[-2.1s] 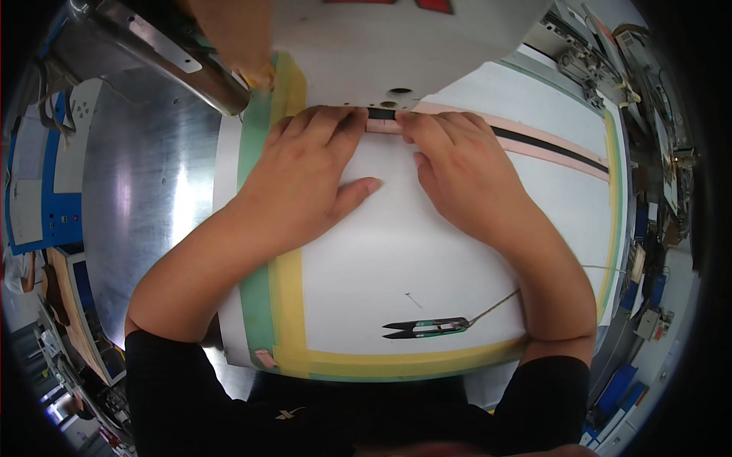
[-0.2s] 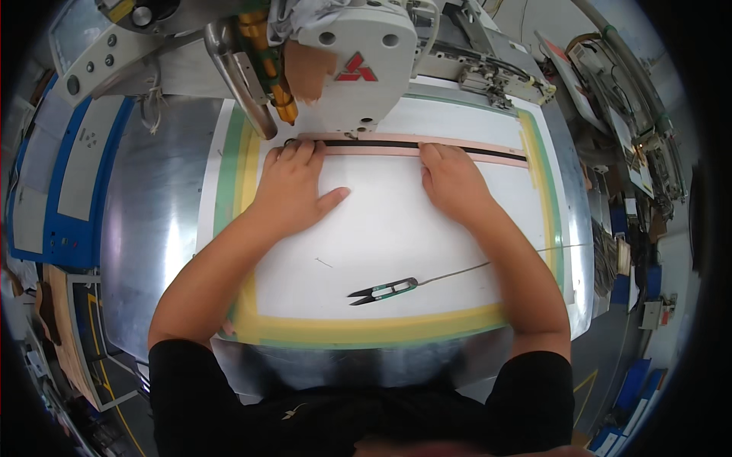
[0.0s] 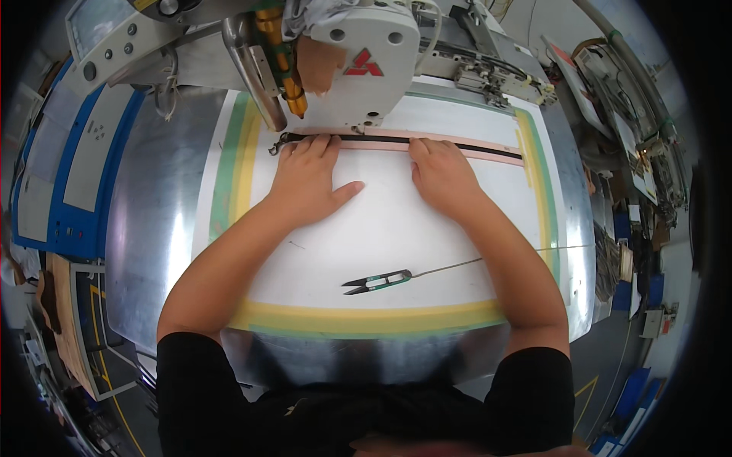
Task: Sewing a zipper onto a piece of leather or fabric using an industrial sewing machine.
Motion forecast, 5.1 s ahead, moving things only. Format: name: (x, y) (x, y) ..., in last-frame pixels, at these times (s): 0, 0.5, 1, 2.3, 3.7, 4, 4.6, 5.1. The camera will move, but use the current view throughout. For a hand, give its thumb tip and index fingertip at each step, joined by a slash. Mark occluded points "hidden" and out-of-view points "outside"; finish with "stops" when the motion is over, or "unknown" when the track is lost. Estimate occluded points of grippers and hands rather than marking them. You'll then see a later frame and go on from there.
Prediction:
black leather strap with metal clasp: (395, 139) (392, 142) (376, 142) (308, 141) (262, 143) (263, 143) (305, 139) (297, 139)
black and green thread snips: (379, 281) (379, 281) (379, 281) (379, 281) (379, 281) (379, 281) (379, 281) (411, 242)
left hand: (355, 185)/(335, 140) (351, 188)/(334, 143) (348, 189)/(325, 141) (381, 189)/(358, 143) (381, 189)/(363, 142) (378, 190)/(363, 142) (338, 177)/(312, 142) (346, 171)/(323, 143)
right hand: (419, 164)/(418, 158) (415, 166)/(411, 160) (453, 169)/(453, 162) (439, 170)/(438, 153) (405, 179)/(393, 157) (396, 178)/(384, 154) (433, 176)/(434, 156) (432, 242)/(415, 225)

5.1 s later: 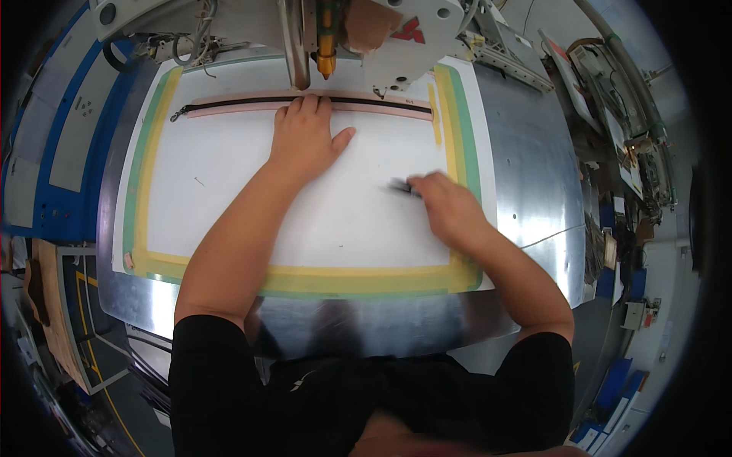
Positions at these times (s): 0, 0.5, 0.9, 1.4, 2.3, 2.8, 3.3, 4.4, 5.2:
black leather strap with metal clasp: (303, 99) (296, 100) (298, 99) (299, 100) (378, 102) (443, 111) (457, 115) (450, 112) (445, 112)
black and green thread snips: (412, 189) (419, 116) (429, 115) (424, 130) (489, 135) (491, 138) (415, 124) (412, 120) (410, 120)
left hand: (347, 130)/(327, 104) (348, 131)/(328, 105) (347, 131)/(328, 105) (341, 130)/(324, 101) (284, 125)/(268, 98) (354, 143)/(344, 107) (382, 151)/(375, 106) (374, 142)/(368, 99) (375, 142)/(367, 101)
right hand: (428, 195)/(413, 178) (420, 122)/(423, 105) (431, 118)/(432, 104) (429, 130)/(418, 109) (486, 140)/(481, 127) (491, 144)/(484, 124) (417, 137)/(405, 114) (411, 130)/(394, 113) (411, 130)/(393, 112)

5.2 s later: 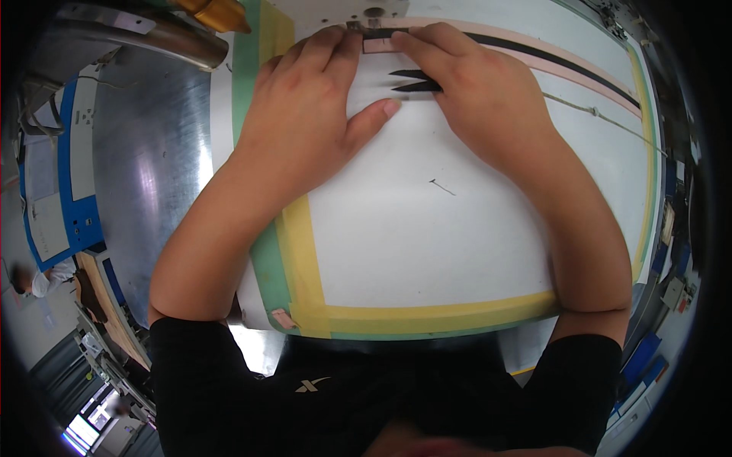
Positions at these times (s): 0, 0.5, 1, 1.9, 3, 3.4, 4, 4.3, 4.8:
black leather strap with metal clasp: (506, 43) (501, 43) (499, 42) (497, 44) (494, 38) (490, 36) (448, 26) (446, 23) (455, 24)
black and green thread snips: (428, 82) (428, 84) (430, 81) (453, 74) (554, 87) (550, 86) (597, 100) (593, 97) (588, 99)
right hand: (445, 74)/(408, 45) (444, 75)/(407, 44) (447, 74)/(410, 45) (470, 74)/(437, 43) (564, 95)/(544, 57) (569, 91)/(542, 55) (602, 107)/(590, 70) (599, 106)/(585, 68) (602, 106)/(582, 68)

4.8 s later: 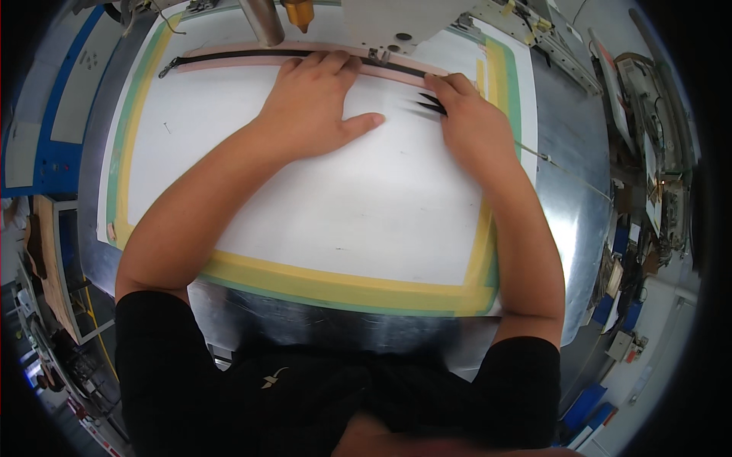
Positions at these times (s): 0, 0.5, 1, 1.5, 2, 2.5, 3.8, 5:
black leather strap with metal clasp: (303, 54) (287, 54) (285, 51) (270, 50) (249, 59) (221, 60) (223, 176) (526, 241)
black and green thread snips: (439, 107) (437, 104) (432, 108) (433, 111) (423, 106) (420, 107) (392, 80) (420, 172)
left hand: (371, 114)/(351, 62) (370, 116)/(349, 61) (391, 122)/(373, 65) (385, 122)/(376, 66) (145, 77)/(142, 64) (116, 61)/(113, 67) (110, 264)/(126, 274) (363, 315)/(384, 305)
right hand: (455, 112)/(434, 81) (457, 109)/(436, 83) (447, 111)/(428, 87) (445, 113)/(426, 93) (440, 113)/(424, 95) (434, 115)/(419, 99) (403, 104)/(392, 87) (481, 291)/(443, 285)

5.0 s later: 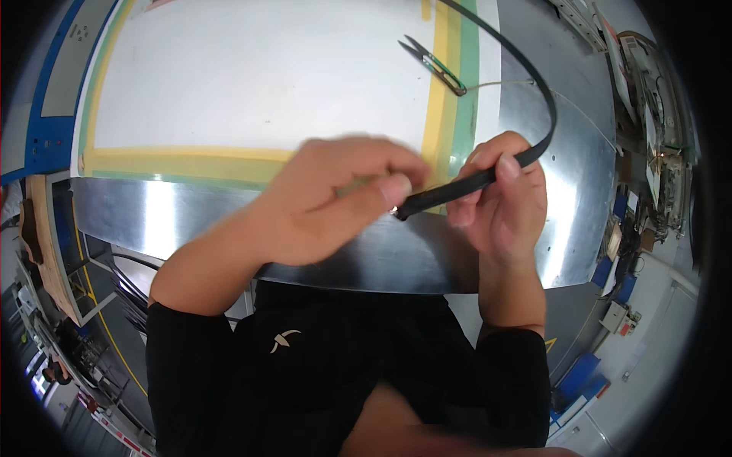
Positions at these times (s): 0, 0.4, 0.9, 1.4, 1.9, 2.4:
black leather strap with metal clasp: (549, 97) (543, 101) (538, 101) (548, 112) (559, 136) (555, 130)
left hand: (394, 181)/(411, 183) (387, 193)/(409, 170) (389, 198)/(398, 188) (363, 158)/(373, 149) (385, 191)/(400, 167) (405, 230)/(387, 222)
right hand: (512, 159)/(473, 153) (509, 158)/(478, 156) (492, 160)/(462, 159) (482, 152)/(457, 152) (488, 148)/(465, 150) (488, 149)/(464, 151)

